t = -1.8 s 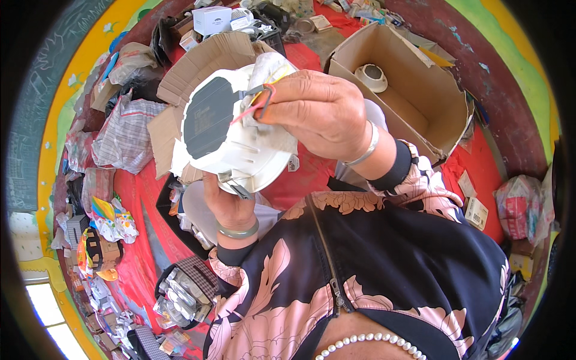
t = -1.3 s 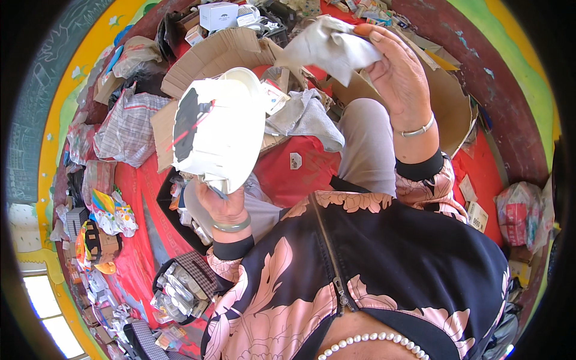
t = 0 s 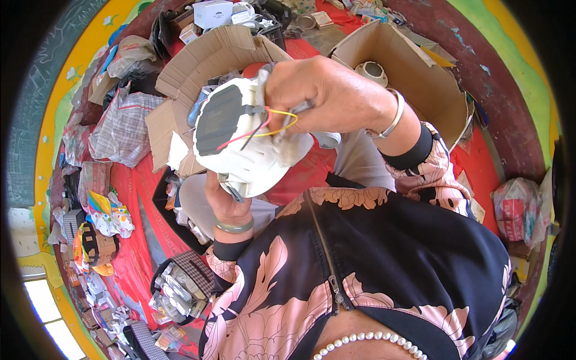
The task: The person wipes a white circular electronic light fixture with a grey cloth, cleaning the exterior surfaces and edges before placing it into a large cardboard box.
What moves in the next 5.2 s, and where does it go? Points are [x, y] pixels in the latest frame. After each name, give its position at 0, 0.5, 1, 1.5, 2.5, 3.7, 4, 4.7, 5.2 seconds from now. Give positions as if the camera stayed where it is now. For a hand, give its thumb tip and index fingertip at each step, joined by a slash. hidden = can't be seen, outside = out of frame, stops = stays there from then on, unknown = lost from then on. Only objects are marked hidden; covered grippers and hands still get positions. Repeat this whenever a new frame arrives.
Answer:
white round light fixture: [241, 135] [230, 142] [246, 154] [266, 138] [199, 152] [183, 156] [189, 143] [204, 151] [206, 133]
grey towel cloth: [328, 139] [328, 139] [328, 139] [328, 139] [328, 139] [285, 114] [290, 74] [215, 140] [239, 156]
small dirty white wipe: [288, 139] [326, 29] [277, 131] [280, 116] [305, 63] [240, 147] stops
left hand: [207, 171]/[219, 147] [208, 176]/[221, 149] [204, 182]/[215, 156] [255, 166]/[255, 157] [172, 183]/[184, 168] [157, 195]/[160, 175] [166, 175]/[171, 155] [224, 156]/[217, 141] [249, 158]/[233, 146]
right hand: [294, 121]/[274, 122] [356, 13]/[350, 1] [281, 123]/[245, 93] [290, 118]/[261, 100] [298, 43]/[285, 43] [302, 84]/[301, 85] [349, 13]/[325, 10] [216, 142]/[191, 120] [215, 84]/[213, 76]

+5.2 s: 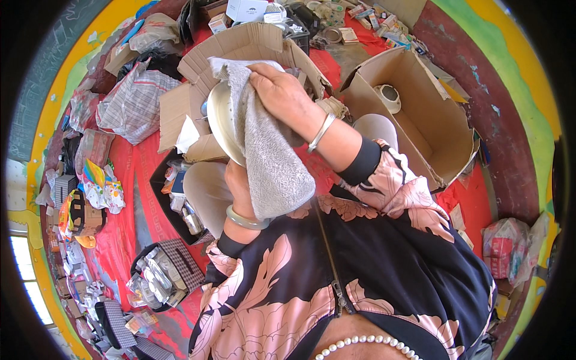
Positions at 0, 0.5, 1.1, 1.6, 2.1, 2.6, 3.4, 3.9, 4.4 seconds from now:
white round light fixture: [229, 121] [232, 112] [239, 97] [223, 128] [240, 115] [242, 128] [261, 135] [268, 129] [240, 117]
grey towel cloth: [268, 148] [263, 146] [267, 146] [265, 106] [369, 81] [238, 109] [263, 121] [303, 113] [291, 122]
left hand: [268, 155]/[254, 140] [258, 155]/[261, 131] [278, 149]/[263, 122] [254, 146]/[253, 137] [206, 132]/[215, 117] [236, 135]/[239, 119] [225, 135]/[239, 118] [235, 136]/[251, 123] [210, 145]/[223, 130]
right hand: [251, 75]/[249, 67] [245, 97]/[254, 75] [251, 105]/[254, 65] [307, 44]/[299, 43] [441, 62]/[409, 31] [256, 123]/[236, 106] [282, 155]/[270, 112] [297, 120]/[312, 102] [301, 142]/[293, 110]

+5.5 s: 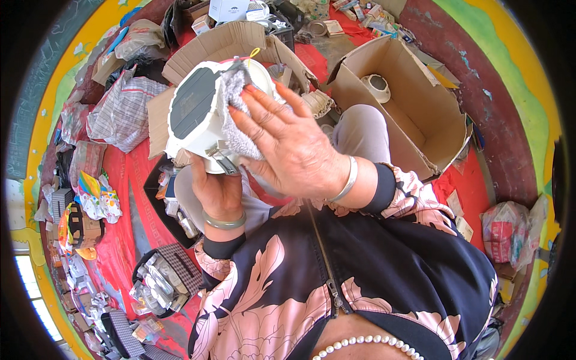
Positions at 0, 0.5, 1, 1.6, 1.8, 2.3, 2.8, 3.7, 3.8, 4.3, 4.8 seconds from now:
white round light fixture: [216, 115] [217, 116] [215, 118] [211, 117] [202, 118] [227, 142] [248, 187] [256, 184] [260, 187] [256, 181] [260, 156]
grey towel cloth: [239, 117] [264, 134] [248, 121] [248, 125] [297, 162] [333, 69] [284, 164] [295, 157] [308, 159] [294, 159] [323, 92]
left hand: [188, 154]/[201, 127] [192, 150]/[205, 124] [185, 151]/[194, 127] [182, 151]/[194, 126] [173, 162]/[181, 138] [187, 174]/[199, 148] [211, 172]/[223, 151] [224, 179]/[233, 163] [224, 173]/[233, 158] [227, 170]/[236, 156] [214, 169]/[219, 153]
right hand: [246, 160]/[238, 110] [262, 127]/[266, 88] [258, 144]/[248, 111] [260, 168]/[236, 140] [309, 154]/[288, 136] [394, 43]/[346, 42] [295, 184]/[247, 161] [308, 176]/[255, 139] [308, 173]/[263, 141] [302, 171]/[256, 136] [332, 73]/[311, 67]

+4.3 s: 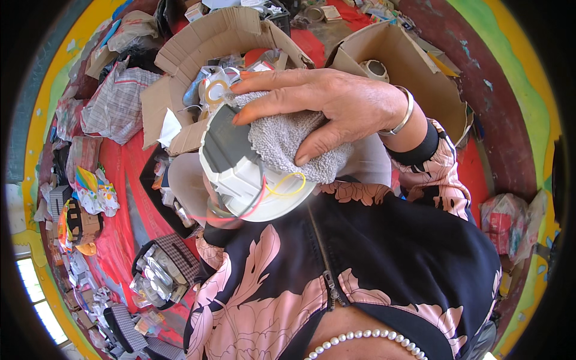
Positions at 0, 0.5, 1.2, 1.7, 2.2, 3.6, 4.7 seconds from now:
white round light fixture: [252, 166] [256, 140] [261, 146] [243, 133] [248, 126] [251, 113] [271, 136]
grey towel cloth: [290, 142] [321, 74] [261, 99] [362, 77] [321, 126] [280, 76] [270, 82]
left hand: [222, 155]/[232, 140] [208, 154]/[214, 138] [238, 168]/[240, 146] [189, 166]/[207, 147] [205, 157]/[210, 141] [218, 141]/[220, 116] [261, 146]/[248, 116]
right hand: [298, 155]/[249, 118] [332, 53]/[309, 48] [277, 136]/[256, 107] [405, 26]/[382, 15] [288, 73]/[276, 81] [315, 101]/[296, 85] [253, 120]/[226, 99]

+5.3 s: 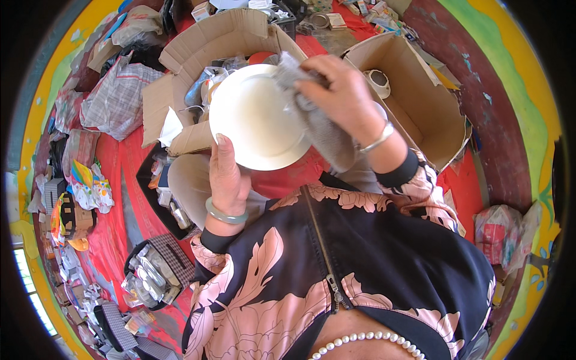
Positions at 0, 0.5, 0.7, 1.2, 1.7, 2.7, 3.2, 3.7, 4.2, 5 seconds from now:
white round light fixture: [261, 117] [269, 110] [266, 112] [263, 119] [271, 126] [228, 102] [233, 103] [250, 98] [233, 99] [253, 115]
grey towel cloth: [315, 112] [277, 117] [286, 131] [318, 45] [255, 87] [298, 63] [232, 177] [260, 60] [239, 149] [298, 94]
left hand: [221, 135]/[234, 115] [221, 142]/[237, 116] [205, 140]/[232, 120] [205, 136]/[229, 115] [219, 141]/[235, 121] [170, 138]/[185, 108] [174, 137]/[208, 108] [202, 132]/[224, 101] [175, 143]/[196, 117] [202, 153]/[216, 125]
right hand: [301, 85]/[305, 67] [255, 124]/[237, 116] [275, 154]/[264, 160] [309, 50]/[294, 40] [270, 92]/[251, 95] [304, 53]/[282, 35] [276, 182]/[246, 174] [264, 77]/[255, 59] [264, 152]/[255, 158] [292, 67]/[282, 51]

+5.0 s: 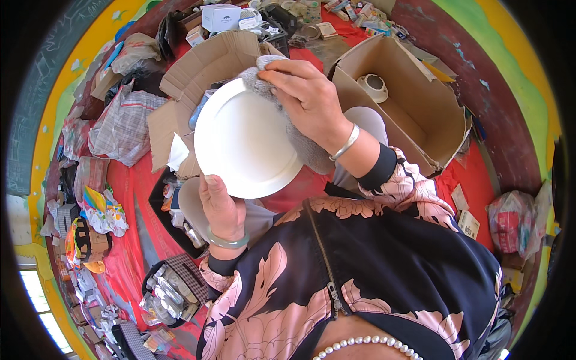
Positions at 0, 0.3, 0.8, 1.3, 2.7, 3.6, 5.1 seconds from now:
white round light fixture: [248, 138] [267, 154] [203, 143] [237, 130] [223, 112] [403, 68] [402, 115]
grey towel cloth: [288, 112] [276, 94] [349, 125] [268, 107] [300, 137] stops
left hand: [205, 177]/[217, 149] [223, 168]/[232, 149] [158, 184]/[172, 155] [187, 164]/[208, 137] [180, 136]/[197, 114] [308, 46]/[316, 47] [217, 97]/[229, 102]
right hand: [278, 89]/[266, 75] [245, 116]/[227, 106] [348, 98]/[337, 90] [280, 102]/[261, 89] [295, 94]/[292, 98] [420, 83]/[417, 84] [416, 111]/[413, 115]

